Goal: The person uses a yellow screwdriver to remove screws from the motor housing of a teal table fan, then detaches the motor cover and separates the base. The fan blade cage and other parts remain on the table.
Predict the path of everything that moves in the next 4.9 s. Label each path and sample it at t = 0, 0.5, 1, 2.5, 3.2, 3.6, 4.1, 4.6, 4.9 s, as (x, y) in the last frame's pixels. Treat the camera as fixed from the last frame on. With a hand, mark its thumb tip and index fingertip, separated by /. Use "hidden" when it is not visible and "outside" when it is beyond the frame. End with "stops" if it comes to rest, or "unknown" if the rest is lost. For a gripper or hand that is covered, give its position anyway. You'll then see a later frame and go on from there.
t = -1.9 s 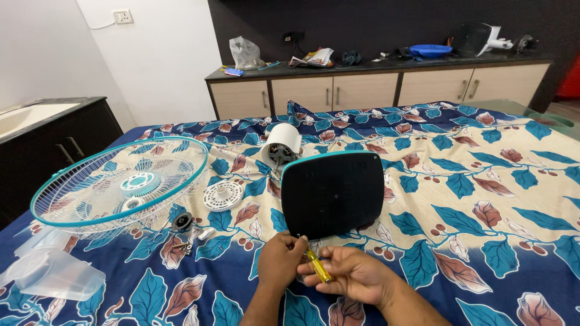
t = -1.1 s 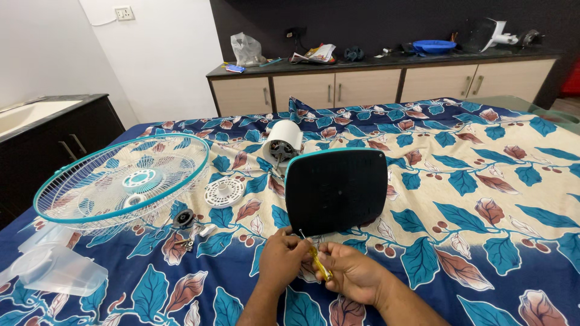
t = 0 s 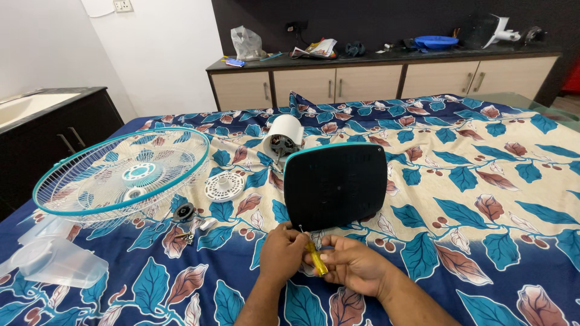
yellow screwdriver: (315, 256) (316, 257) (313, 258) (311, 255) (411, 199) (391, 204) stops
small metal screw: (301, 226) (301, 226) (299, 226) (300, 224) (290, 232) hidden hidden hidden hidden
left hand: (306, 232)/(305, 244) (307, 232)/(304, 245) (305, 232)/(305, 242) (304, 230)/(308, 236) (297, 232)/(291, 219) (299, 231)/(293, 221) (289, 225)/(284, 227) (285, 222)/(282, 228) (290, 229)/(284, 225)
right hand: (323, 251)/(320, 244) (324, 255)/(320, 245) (324, 255)/(318, 245) (318, 245)/(319, 247) (387, 199)/(400, 194) (370, 205)/(384, 198) (368, 206)/(383, 206) stops

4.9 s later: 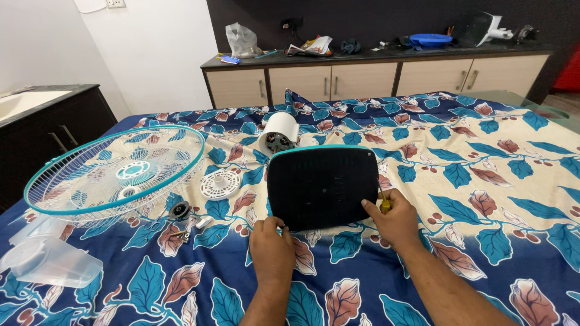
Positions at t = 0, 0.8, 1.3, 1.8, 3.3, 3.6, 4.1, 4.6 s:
yellow screwdriver: (384, 203) (385, 203) (384, 203) (384, 204) (380, 197) (364, 197) (353, 205) (348, 204)
teal table fan body with black base: (321, 182) (321, 181) (321, 183) (320, 184) (298, 187) stops
left hand: (286, 227)/(280, 223) (279, 221)/(276, 226) (211, 235)/(205, 239) (219, 231)/(205, 231) (273, 222)/(242, 203) (273, 223)/(249, 207) stops
right hand: (363, 202)/(377, 203) (363, 203)/(375, 204) (364, 203)/(376, 204) (364, 203)/(373, 203) (378, 205)/(369, 199) (354, 199)/(355, 188) (354, 199)/(348, 200) (353, 198)/(342, 201)

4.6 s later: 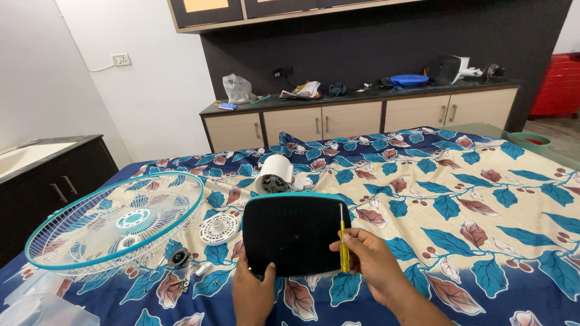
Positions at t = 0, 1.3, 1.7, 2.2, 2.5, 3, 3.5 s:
yellow screwdriver: (343, 242) (340, 241) (341, 239) (343, 238) (344, 238) (358, 231) (375, 219)
teal table fan body with black base: (295, 227) (295, 228) (296, 227) (297, 228) (297, 232) (295, 227) (310, 227)
left hand: (272, 262)/(249, 248) (271, 264)/(249, 250) (271, 263)/(249, 249) (271, 264)/(249, 250) (287, 260)/(259, 239) (264, 228)/(219, 219) (285, 260)/(261, 234)
right hand: (348, 236)/(338, 239) (348, 234)/(332, 233) (349, 233)/(333, 232) (352, 232)/(336, 230) (353, 228)/(337, 229) (362, 223)/(345, 224) (380, 214)/(373, 219)

